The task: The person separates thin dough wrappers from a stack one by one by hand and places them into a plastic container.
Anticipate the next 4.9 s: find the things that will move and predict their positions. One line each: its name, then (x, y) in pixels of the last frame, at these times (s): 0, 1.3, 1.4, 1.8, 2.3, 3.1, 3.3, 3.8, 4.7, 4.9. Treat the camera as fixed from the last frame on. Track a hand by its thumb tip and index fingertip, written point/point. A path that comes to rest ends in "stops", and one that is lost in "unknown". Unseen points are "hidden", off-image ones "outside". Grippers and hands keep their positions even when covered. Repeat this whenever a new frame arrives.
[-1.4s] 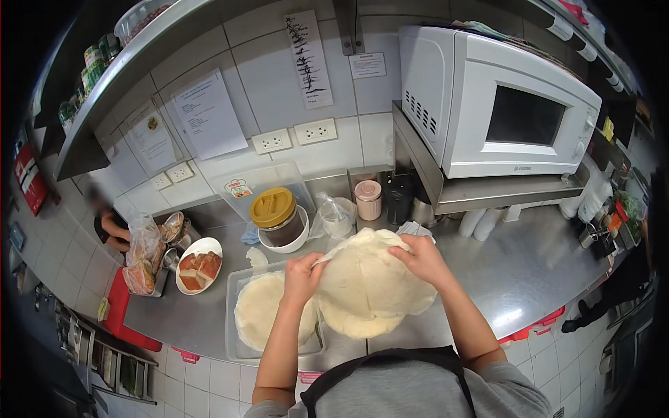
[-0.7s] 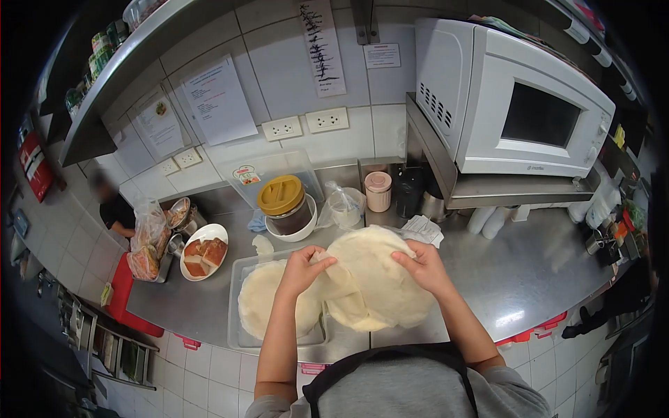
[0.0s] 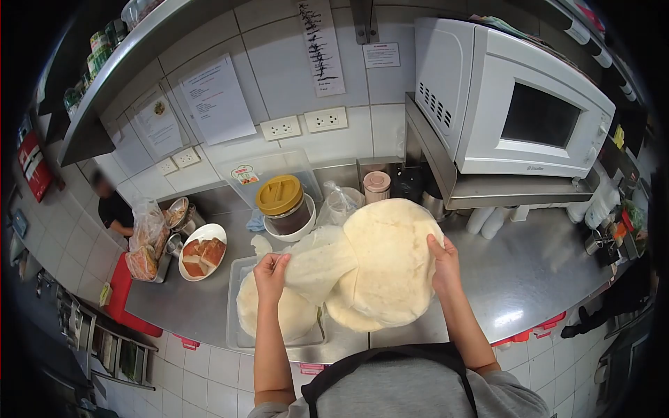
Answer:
small stack of dough wrappers: (391, 259) (397, 267) (397, 267) (397, 267) (397, 267) (397, 267) (397, 267) (402, 260) (369, 285) (368, 285)
thin round dough wrapper: (317, 265) (279, 282) (278, 288) (273, 299) (273, 296) (275, 302) stops
left hand: (288, 256)/(285, 263) (228, 245)/(236, 250) (237, 265)/(240, 267) (246, 295)/(239, 279) (296, 305)/(294, 283) (294, 308)/(292, 286) (295, 308)/(292, 286) (317, 299)/(317, 278) (403, 302)/(395, 278) (398, 299)/(395, 283)
right hand: (429, 236)/(424, 231) (320, 280)/(325, 271) (306, 283)/(317, 268) (307, 293)/(299, 273) (310, 336)/(321, 325) (277, 245)/(282, 229) (328, 272)/(344, 254) (380, 264)/(381, 264) (405, 290)/(399, 281) (404, 290)/(399, 279)

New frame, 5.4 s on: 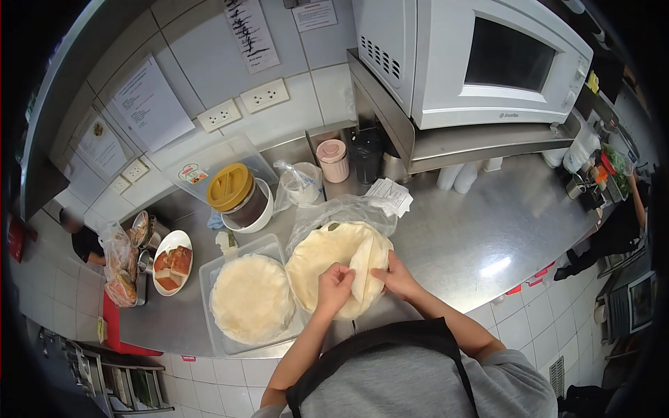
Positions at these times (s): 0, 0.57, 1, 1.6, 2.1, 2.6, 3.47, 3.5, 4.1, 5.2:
small stack of dough wrappers: (350, 263) (358, 267) (356, 268) (351, 263) (353, 256) (347, 258) (340, 252) (340, 252) (343, 251) (344, 256)
thin round dough wrapper: (359, 270) (335, 267) (333, 267) (306, 262) (271, 259) (211, 296) (248, 300) stops
left hand: (352, 272)/(352, 275) (321, 260)/(321, 262) (328, 250)/(324, 261) (275, 243)/(276, 258) (225, 258)/(232, 265) (160, 267)/(171, 260) (361, 280)/(359, 263) (361, 279)/(359, 262) (352, 266)/(351, 263) (360, 262)/(347, 246)
right hand: (372, 270)/(375, 255) (368, 268)/(364, 255) (373, 245)/(377, 241) (379, 235)/(382, 238) (387, 233)/(389, 236) (387, 234)/(391, 231) (370, 267)/(363, 258) (370, 267)/(363, 258) (363, 271)/(365, 255) (359, 259)/(357, 252)

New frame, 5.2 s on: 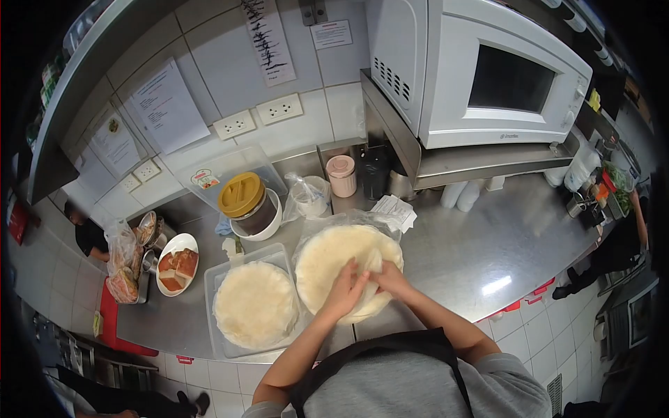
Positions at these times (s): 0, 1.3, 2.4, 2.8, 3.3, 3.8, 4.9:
left hand: (364, 273)/(353, 257) (342, 242)/(341, 243) (336, 240)/(336, 238) (330, 240)/(324, 243) (319, 250)/(319, 243) (343, 251)/(342, 251) (338, 250)/(333, 252)
right hand: (363, 270)/(362, 264) (365, 261)/(355, 249) (363, 266)/(348, 252) (360, 243)/(354, 239) (364, 248)/(354, 244) (353, 245)/(356, 231) (347, 247)/(352, 236)

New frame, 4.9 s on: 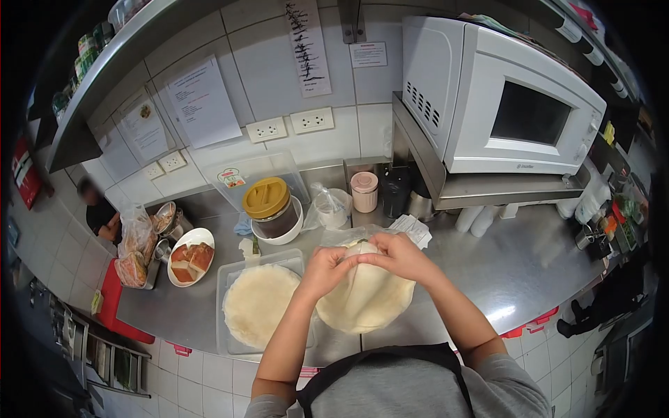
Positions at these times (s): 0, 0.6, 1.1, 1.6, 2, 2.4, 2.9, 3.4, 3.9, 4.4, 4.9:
small stack of dough wrappers: (368, 282) (367, 277) (375, 257) (377, 254) (385, 254) (387, 271) (388, 270) (374, 272) (335, 280) (344, 288) (367, 282)
thin round dough wrapper: (353, 282) (334, 279) (322, 260) (301, 268) (264, 286) (268, 302) (268, 300) (255, 303) (266, 304) stops
left hand: (359, 259)/(354, 261) (339, 250)/(332, 258) (295, 241)/(300, 249) (260, 249)/(266, 253) (227, 279)/(234, 290) (233, 281)/(241, 281) (238, 303)/(228, 295) (236, 301)/(226, 280) (267, 317)/(261, 297) (348, 323)/(349, 298) (346, 270)/(352, 260)
right hand: (368, 257)/(374, 247) (355, 253)/(359, 247) (392, 237)/(392, 242) (407, 226)/(403, 232) (417, 233)/(411, 235) (419, 253)/(426, 250) (420, 265)/(431, 259) (403, 266)/(403, 257) (372, 254)/(375, 243) (404, 289)/(378, 285) (399, 291)/(383, 288)

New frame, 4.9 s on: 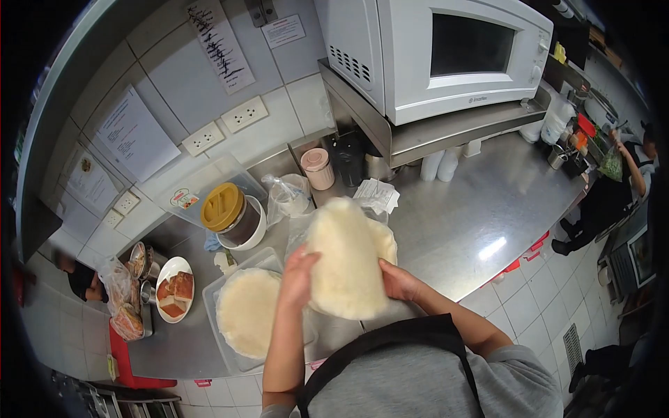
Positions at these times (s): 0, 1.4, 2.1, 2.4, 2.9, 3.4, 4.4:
left hand: (318, 257)/(322, 244) (382, 273)/(374, 261) (367, 267)/(371, 276) (373, 280)/(377, 273) (374, 284)/(377, 279) stops
right hand: (381, 260)/(364, 261) (388, 265)/(383, 267) (376, 282)/(378, 274) (377, 280)/(379, 273) (377, 277)/(379, 272) stops

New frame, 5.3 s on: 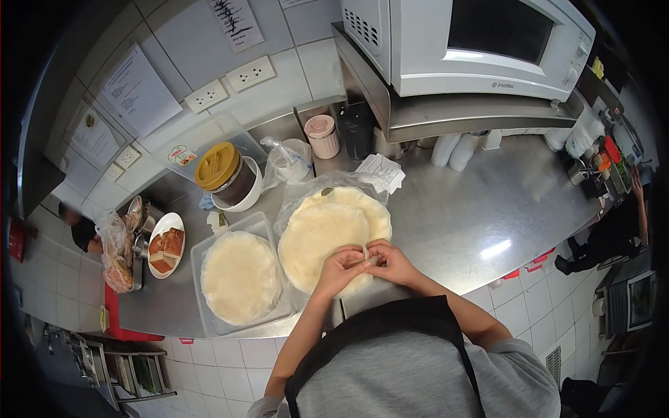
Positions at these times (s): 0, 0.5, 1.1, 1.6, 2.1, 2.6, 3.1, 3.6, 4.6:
small stack of dough wrappers: (325, 247) (328, 247) (334, 248) (332, 249) (341, 244) (325, 241) (334, 244) (336, 251) (351, 246)
left hand: (365, 263)/(365, 260) (351, 254)/(354, 255) (322, 255)/(322, 257) (328, 225)/(325, 233) (297, 222)/(296, 231) (293, 220)/(281, 225) (304, 222)/(312, 224) (309, 224)/(306, 235) (317, 236)/(322, 240)
right hand: (366, 269)/(368, 257) (372, 258)/(376, 260) (366, 247)/(369, 245) (344, 221)/(354, 227) (379, 207)/(386, 215) (332, 223)/(330, 215) (340, 220)/(330, 207) (339, 200)/(346, 207) (371, 222)/(355, 201)

